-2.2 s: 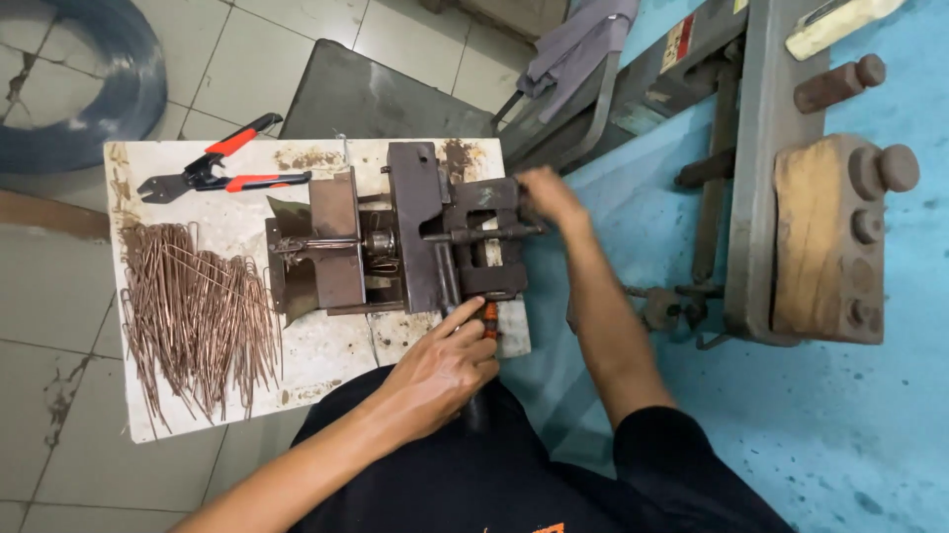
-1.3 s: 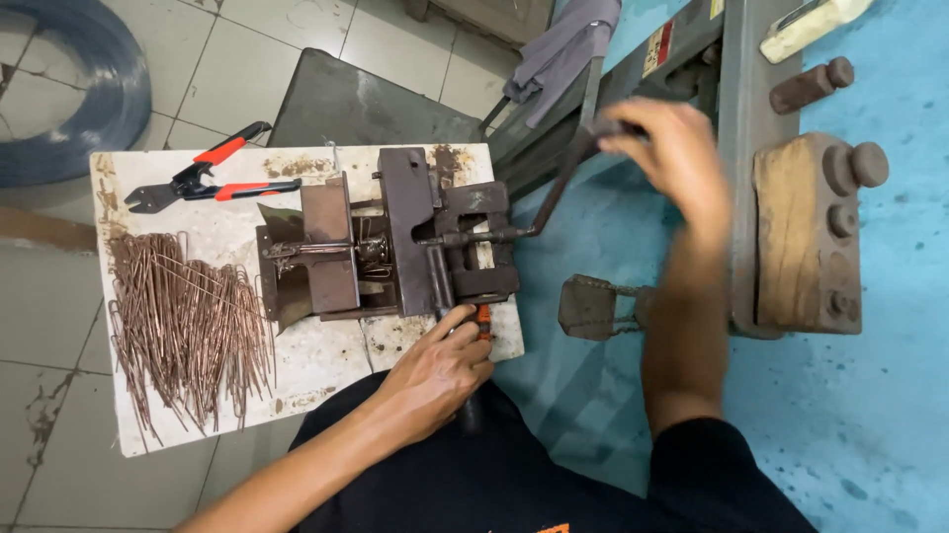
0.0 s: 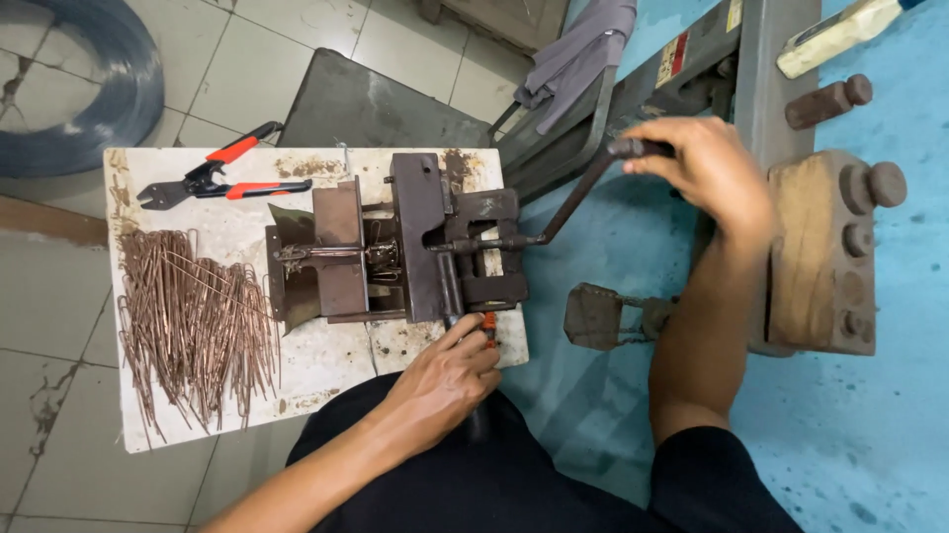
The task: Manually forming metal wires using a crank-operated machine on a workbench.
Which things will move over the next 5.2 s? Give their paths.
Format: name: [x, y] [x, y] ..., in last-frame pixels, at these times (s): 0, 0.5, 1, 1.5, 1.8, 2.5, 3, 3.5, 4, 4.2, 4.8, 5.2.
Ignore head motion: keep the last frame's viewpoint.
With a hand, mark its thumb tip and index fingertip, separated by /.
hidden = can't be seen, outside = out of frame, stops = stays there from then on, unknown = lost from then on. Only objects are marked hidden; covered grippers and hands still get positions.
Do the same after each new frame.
metal crank handle: [578, 192] [531, 226] [532, 238] [542, 241] stops
hinged metal clamp lever with black handle: [449, 287] [448, 287] [453, 286] [440, 130] [432, 123] [389, 47] stops
left hand: [484, 368]/[476, 389] [483, 374]/[478, 394] [499, 359]/[464, 376] [465, 241]/[468, 168] [421, 216]/[463, 158] [405, 290]/[428, 262] [304, 319]/[315, 299] [233, 286]/[205, 268] [233, 288]/[220, 277] [227, 303]/[206, 293] [220, 277]/[205, 276] [178, 229]/[164, 233]
right hand: [628, 168]/[617, 145] [526, 207]/[507, 193] [533, 221]/[516, 214] [577, 224]/[550, 238] [580, 224]/[552, 227] [556, 227]/[556, 205] [305, 288]/[301, 246] [300, 297]/[292, 256] [300, 294]/[297, 246] [301, 296]/[298, 248] [304, 293]/[299, 252] [306, 287]/[304, 249]

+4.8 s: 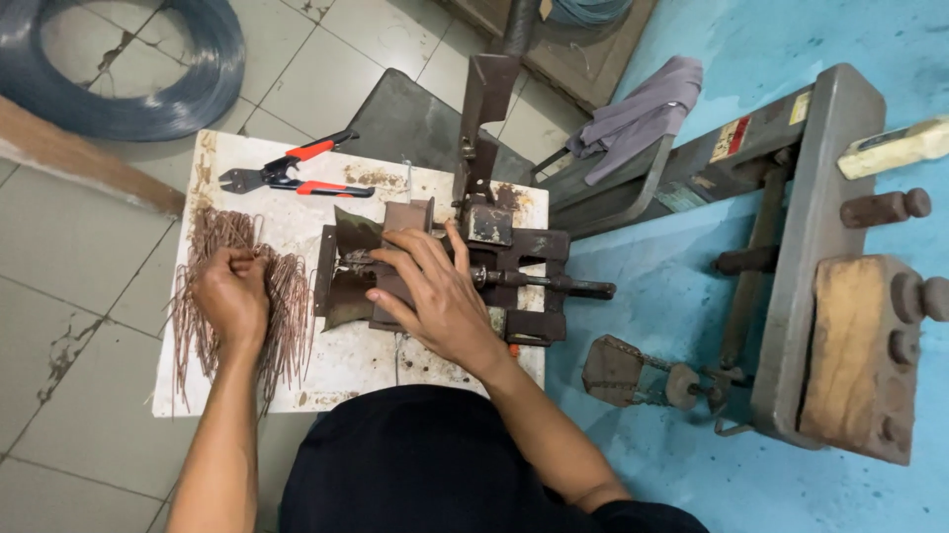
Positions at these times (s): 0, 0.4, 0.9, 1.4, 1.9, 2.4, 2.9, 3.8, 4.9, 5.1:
U-bent copper wire: hidden [247, 204] [387, 248] [433, 273] [437, 268] [423, 264] [438, 270] [443, 270] hidden hidden
left hand: [271, 264]/[258, 260] [260, 214]/[248, 216] [411, 269]/[389, 260] [394, 281]/[403, 268] [387, 274]/[399, 254] [394, 295]/[420, 268] [398, 301]/[436, 264] [441, 317]/[435, 266] [429, 308]/[436, 265] [427, 306]/[438, 265]
right hand: [368, 295]/[371, 256] [374, 291]/[376, 255] [421, 284]/[419, 263] [475, 275]/[467, 271] [473, 279]/[469, 269] [493, 279]/[480, 281] [479, 298]/[474, 285] [522, 323]/[524, 314] [606, 270]/[584, 277] [606, 270]/[585, 281]

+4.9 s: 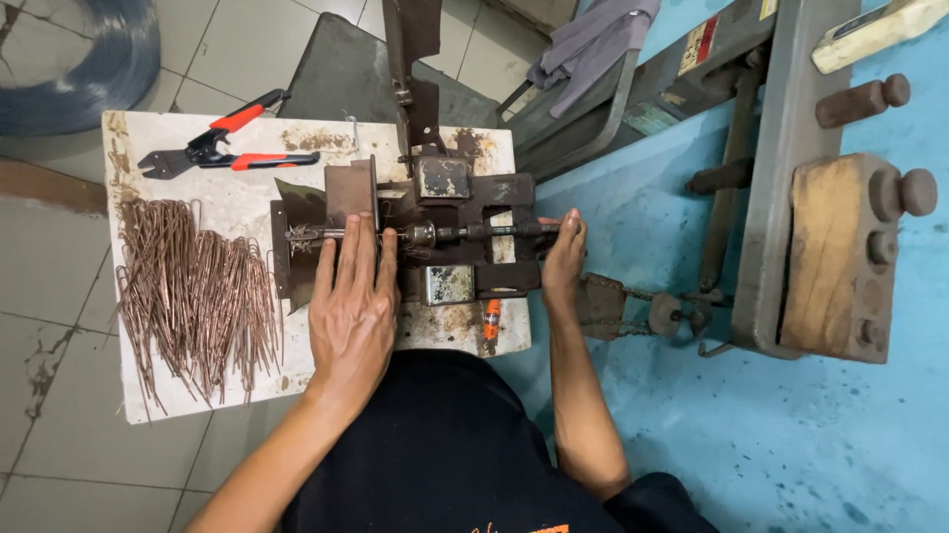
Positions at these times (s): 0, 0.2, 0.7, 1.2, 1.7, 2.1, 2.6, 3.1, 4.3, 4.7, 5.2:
metal crank handle: [546, 228] [545, 229] [542, 232] [566, 264] [586, 221] [592, 248] [585, 224] [602, 211] [587, 176] [554, 169] [554, 276]
hinged metal clamp lever with black handle: [414, 30] [414, 30] [414, 30] [414, 30] [414, 30] [414, 30] [414, 30] [414, 30] [481, 213] [467, 263] [464, 274]
left hand: [390, 279]/[391, 231] [388, 277]/[393, 231] [376, 277]/[386, 221] [380, 273]/[377, 217] [381, 272]/[394, 219] [381, 274]/[389, 220] [383, 274]/[395, 220] [414, 249]/[383, 188] [624, 282]/[564, 293] [512, 362]/[493, 378] [518, 371]/[488, 387]
right hand: [577, 210]/[556, 220] [576, 210]/[557, 224] [568, 225]/[545, 219] [551, 286]/[555, 296] [606, 200]/[623, 223] [613, 261]/[614, 235] [623, 217]/[609, 214] [620, 221]/[624, 180] [630, 123]/[633, 116] [555, 124]/[562, 120] [549, 331]/[561, 332]

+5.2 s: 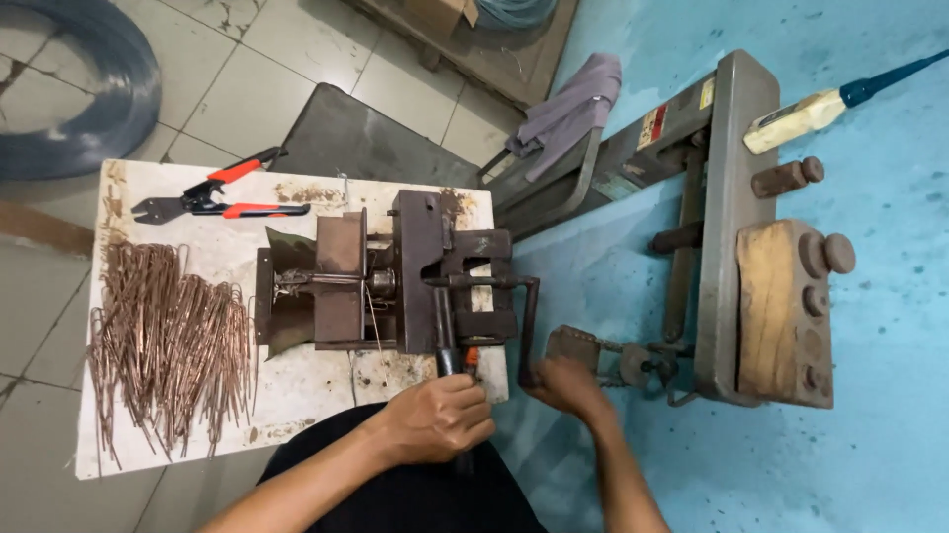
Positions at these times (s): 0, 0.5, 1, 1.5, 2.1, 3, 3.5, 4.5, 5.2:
metal crank handle: [529, 329] [567, 232] [524, 286] [574, 255] [525, 297] [522, 251] [549, 329] [526, 327] [528, 224]
left hand: [494, 415]/[465, 432] [485, 399]/[464, 425] [476, 397]/[464, 423] [490, 414]/[470, 423] [489, 413]/[469, 424] [492, 405]/[467, 428] [492, 397]/[466, 424] [502, 411]/[468, 433] [503, 404]/[468, 429]
right hand: [525, 382]/[536, 384] [600, 194]/[617, 203] [497, 311]/[507, 317] [620, 242]/[631, 243] [513, 353]/[514, 345] [513, 216]/[505, 202] [576, 399]/[570, 383] [524, 383]/[535, 382] [536, 187]/[534, 175]

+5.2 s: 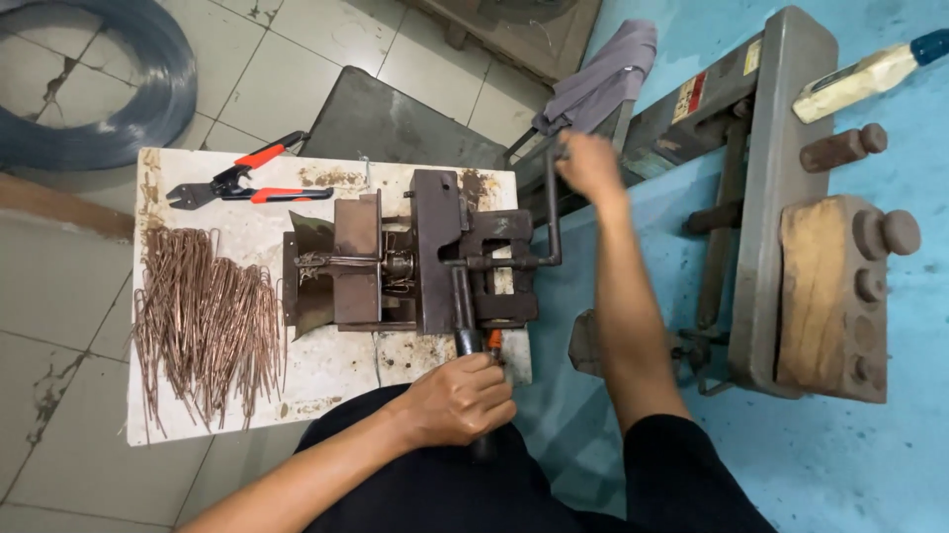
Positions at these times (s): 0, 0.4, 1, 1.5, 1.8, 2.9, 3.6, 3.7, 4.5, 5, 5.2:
metal crank handle: [553, 204] [547, 273] [602, 290] [604, 243] [596, 218] [581, 197] [545, 235] [542, 254] [540, 267] [572, 257] [556, 250]
hinged metal clamp lever with black handle: [461, 301] [464, 300] [463, 299] [462, 295] [462, 298] [463, 297] [468, 293] [475, 284] [464, 64] [428, 68] [428, 68]
left hand: [519, 390]/[484, 414] [519, 393]/[485, 414] [519, 396]/[491, 410] [516, 389]/[484, 410] [519, 401]/[493, 407] [516, 386]/[483, 408] [536, 380]/[502, 399] [561, 362]/[524, 384] [509, 52]/outside [529, 365]/[538, 351] [455, 358]/[472, 347]
right hand: [562, 165]/[559, 152] [533, 294]/[532, 297] [663, 338]/[658, 317] [636, 224]/[677, 233] [638, 187]/[658, 187] [612, 153]/[616, 149] [538, 200]/[532, 188] [533, 222]/[523, 208] [559, 258]/[542, 248] [604, 258]/[603, 252] [560, 248]/[565, 232]

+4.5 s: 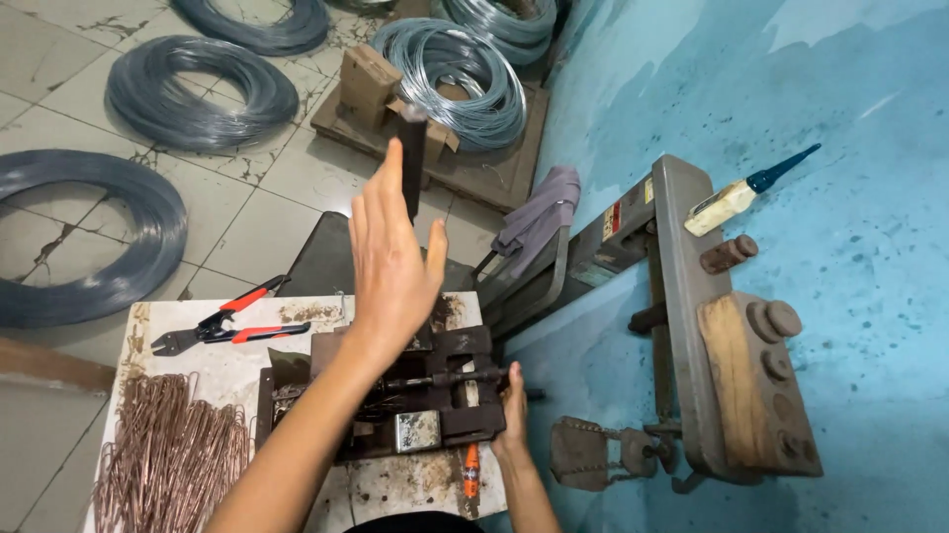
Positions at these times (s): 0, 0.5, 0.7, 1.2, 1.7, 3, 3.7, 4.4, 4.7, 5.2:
metal crank handle: [504, 378] [532, 364] [512, 360] [517, 368] stops
hinged metal clamp lever with black handle: [411, 222] [382, 227] stops
U-bent copper wire: hidden hidden hidden hidden hidden [194, 354] [297, 378] [359, 386] stops
left hand: [436, 220]/[395, 150] [491, 475]/[497, 460] [419, 477]/[435, 463] [236, 451]/[227, 437] [186, 425]/[178, 415] [222, 342]/[217, 332] [253, 374]/[230, 370] [333, 407]/[339, 399] [323, 392]/[333, 381] [308, 399]/[321, 395]
right hand: [516, 368]/[502, 359] [554, 363]/[553, 357] [506, 359]/[509, 344] [317, 429]/[306, 390] [319, 426]/[308, 392] [320, 421]/[311, 389] [350, 395]/[356, 358] [396, 382]/[383, 378] [397, 379]/[385, 371] [415, 373]/[406, 373]

